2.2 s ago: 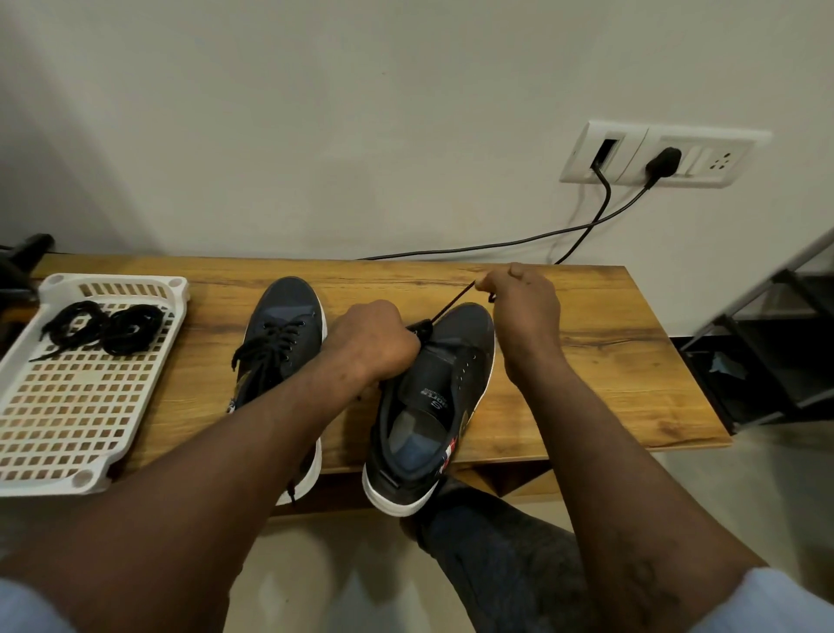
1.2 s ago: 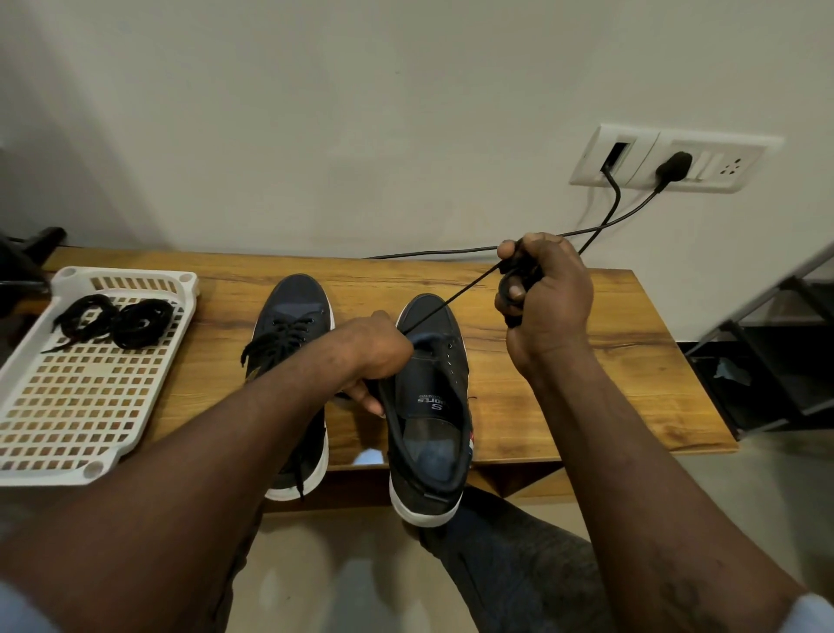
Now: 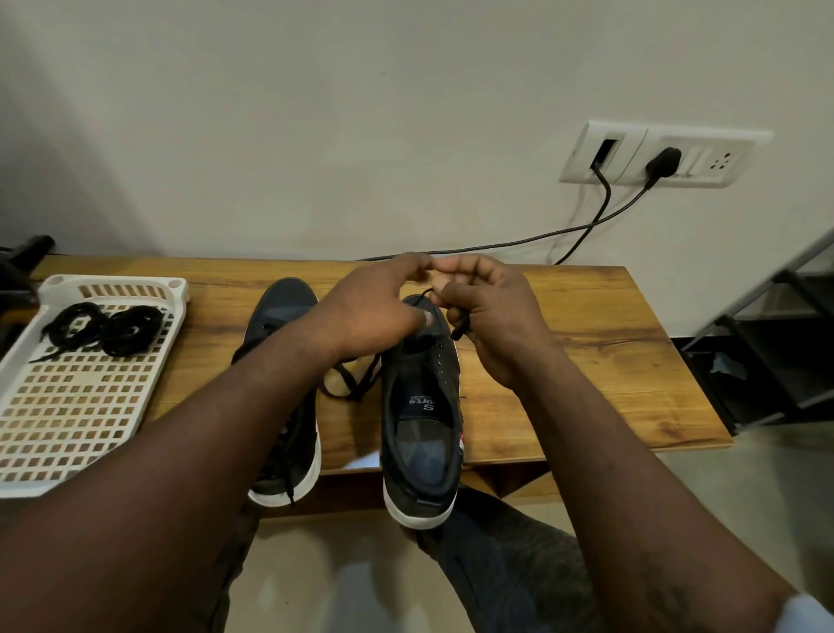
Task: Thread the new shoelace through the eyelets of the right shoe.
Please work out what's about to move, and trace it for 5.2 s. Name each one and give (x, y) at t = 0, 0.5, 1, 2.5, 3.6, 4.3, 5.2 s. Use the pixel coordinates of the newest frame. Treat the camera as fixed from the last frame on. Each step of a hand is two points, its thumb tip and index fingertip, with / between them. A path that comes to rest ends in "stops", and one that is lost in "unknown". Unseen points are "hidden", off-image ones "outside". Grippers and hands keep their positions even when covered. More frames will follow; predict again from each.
black shoelace: (427, 294) (400, 297) (414, 301) (440, 344) (470, 344) (453, 347) (464, 351)
left hand: (423, 318)/(437, 272) (345, 305)/(350, 291) (378, 293)/(382, 294) (433, 336)/(428, 347) (430, 340)/(424, 359) (425, 339)/(427, 353) (428, 337)/(421, 351)
right hand: (441, 289)/(439, 270) (454, 299)/(453, 289) (456, 293)/(460, 286) (476, 375)/(455, 364) (521, 352)/(525, 351) (471, 355)/(472, 328) (501, 360)/(502, 355)

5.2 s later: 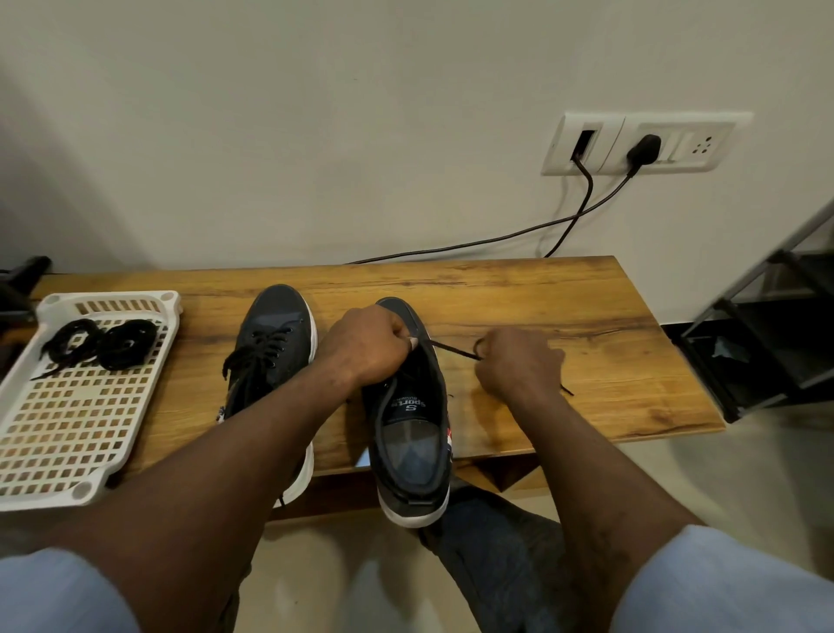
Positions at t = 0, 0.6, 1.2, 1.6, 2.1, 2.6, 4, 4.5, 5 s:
black shoelace: (451, 348) (453, 357) (424, 330) (429, 319) (455, 347) (427, 336) (416, 340) stops
left hand: (414, 337)/(408, 351) (407, 329)/(406, 338) (400, 296)/(402, 289) (380, 317)/(406, 279) (372, 337)/(386, 330) (369, 339)/(385, 332) (383, 337)/(384, 334) (387, 331)/(385, 335) (364, 326)/(364, 341)
right hand: (488, 356)/(489, 351) (478, 364)/(478, 365) (459, 361)/(463, 356) (459, 347)/(451, 346) (487, 364)/(502, 358) (460, 347)/(463, 350) (448, 342)/(444, 333) (440, 342)/(446, 344) (448, 342)/(454, 345)

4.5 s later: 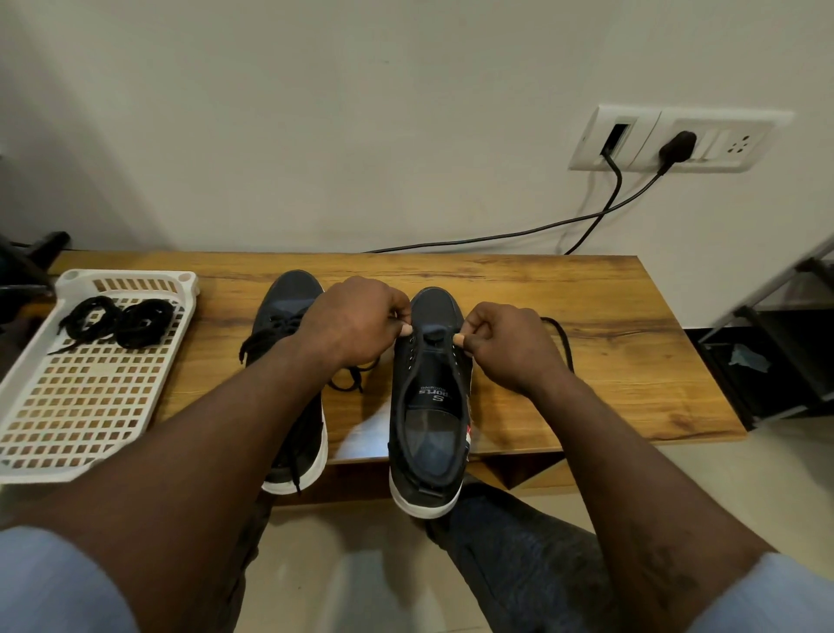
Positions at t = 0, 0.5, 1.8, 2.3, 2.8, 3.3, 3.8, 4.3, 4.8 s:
black shoelace: (434, 333) (434, 333) (437, 333) (435, 334) (436, 332) (442, 318) (441, 304) (448, 316) (414, 341)
left hand: (407, 322)/(404, 325) (383, 315)/(383, 331) (401, 320)/(398, 308) (381, 328)/(374, 349) (408, 322)/(390, 341) (386, 284)/(382, 297) (317, 150)/(322, 169) (373, 311)/(375, 297) (374, 314)/(389, 312)
right hand: (460, 335)/(466, 338) (468, 335)/(474, 339) (473, 333)/(473, 340) (468, 340)/(471, 351) (469, 312)/(472, 332) (472, 281)/(467, 290) (485, 240)/(473, 236) (478, 248)/(467, 244) (416, 365)/(421, 341)

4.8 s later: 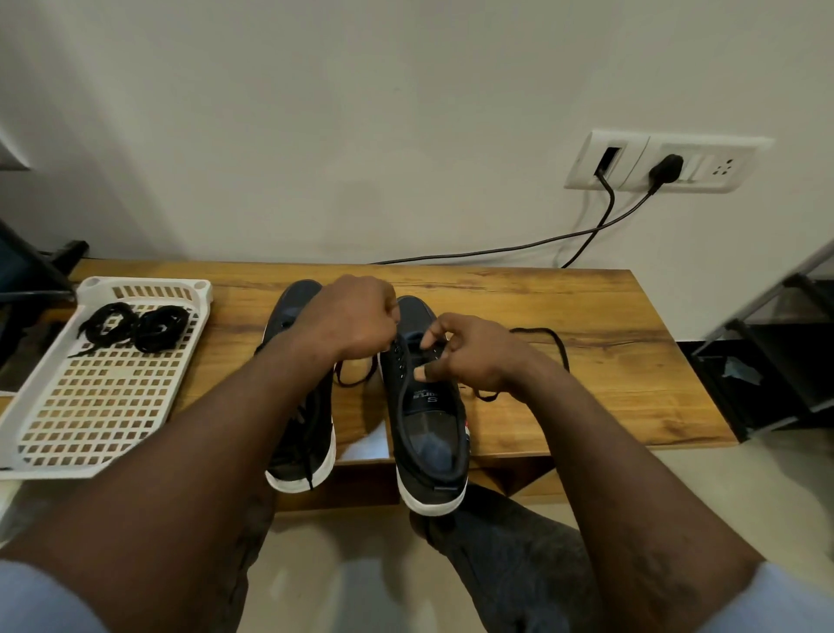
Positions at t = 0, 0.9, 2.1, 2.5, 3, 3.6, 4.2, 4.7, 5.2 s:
dark sneaker with white sole: (426, 402) (422, 404) (422, 404) (422, 404) (412, 402) (393, 403) hidden hidden hidden
black shoelace: (420, 347) (379, 274) (439, 152) (423, 316) (423, 336) (393, 325) (365, 348) outside hidden
left hand: (383, 321)/(397, 320) (338, 103)/(376, 89) outside (376, 331)/(382, 289) (374, 344)/(376, 345) (368, 321)/(382, 322) (350, 256)/(380, 251) unknown
right hand: (421, 369)/(427, 347) (438, 260)/(446, 262) outside (453, 311)/(439, 307) (428, 376)/(448, 376) (455, 372)/(458, 376) (450, 310)/(450, 317) unknown

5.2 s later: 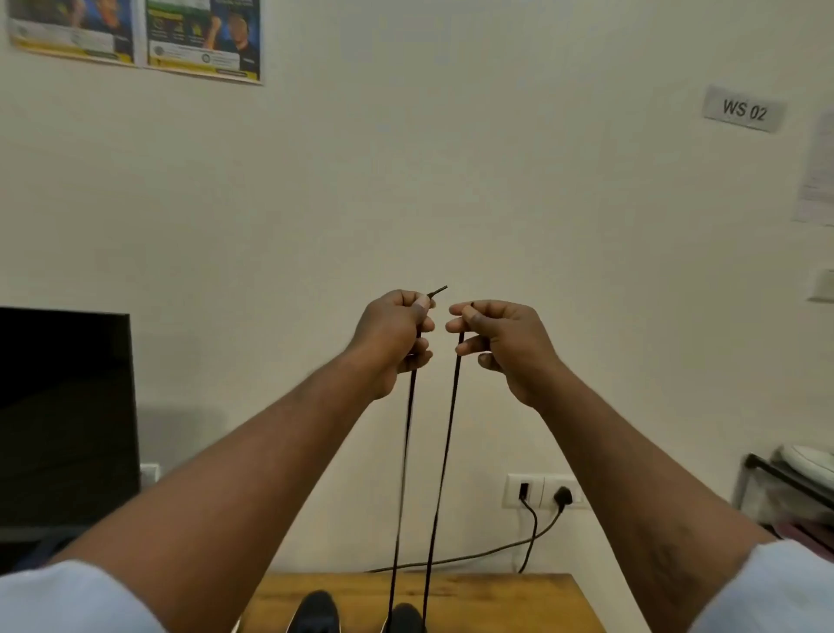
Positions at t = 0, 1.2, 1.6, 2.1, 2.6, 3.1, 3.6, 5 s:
dark sneaker with white sole: (405, 623) (405, 623) (405, 623) (405, 623) (405, 623) (405, 623) (405, 623) outside
black shoelace: (444, 463) (454, 455) (454, 457) (449, 463) (421, 539) outside outside outside
left hand: (421, 299)/(433, 306) (450, 286)/(464, 289) (451, 285)/(464, 288) (446, 291)/(454, 296) (426, 443)/(434, 452) (400, 589)/(400, 595) outside outside
right hand: (472, 312)/(455, 311) (482, 288)/(470, 279) (481, 288)/(467, 279) (473, 293)/(460, 284) (443, 444)/(429, 437) (438, 590)/(426, 580) outside outside

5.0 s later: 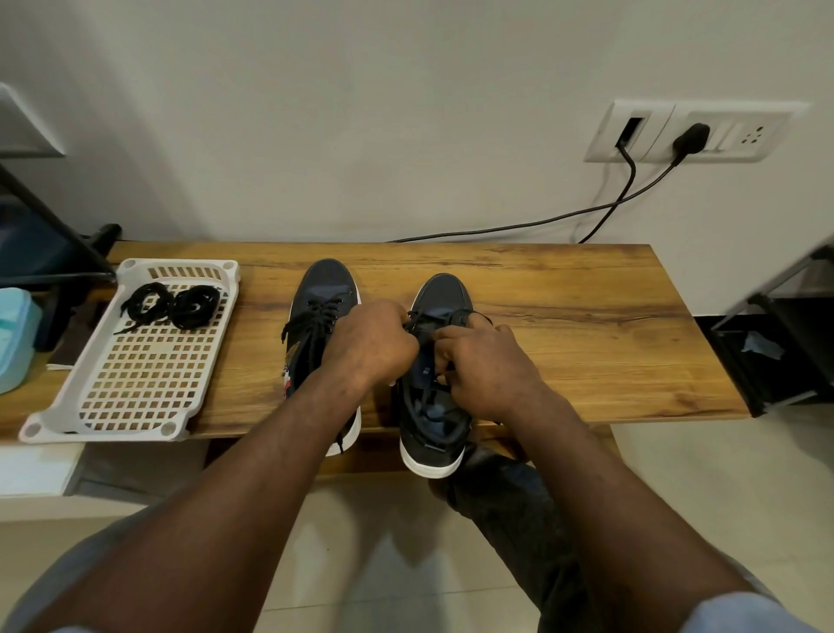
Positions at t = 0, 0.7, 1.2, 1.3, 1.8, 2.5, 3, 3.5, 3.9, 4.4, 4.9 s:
dark sneaker with white sole: (433, 378) (431, 374) (428, 374) (424, 373) (424, 378) (440, 381) (458, 380) (456, 387) (454, 388) (452, 379) (452, 379)
black shoelace: (440, 321) (485, 333) (530, 338) (529, 338) (421, 328) (426, 323) (439, 326) (441, 324) (432, 329) (423, 325) (452, 313)
left hand: (398, 339)/(413, 339) (408, 340)/(419, 336) (412, 318)/(414, 332) (412, 318)/(415, 332) (399, 325)/(413, 338) (411, 330)/(423, 334) (433, 332)/(445, 325) (435, 331)/(446, 327) (427, 315)/(433, 323) (373, 315)/(381, 291) (377, 335)/(374, 320)
right hand: (446, 374)/(438, 373) (536, 278)/(533, 272) (423, 379)/(431, 350) (423, 387)/(432, 353) (435, 350)/(424, 340) (447, 323)/(439, 321) (452, 329)/(451, 327) (452, 333)/(456, 318) (445, 327)/(453, 314) (475, 324)/(475, 303) (521, 294)/(515, 281)

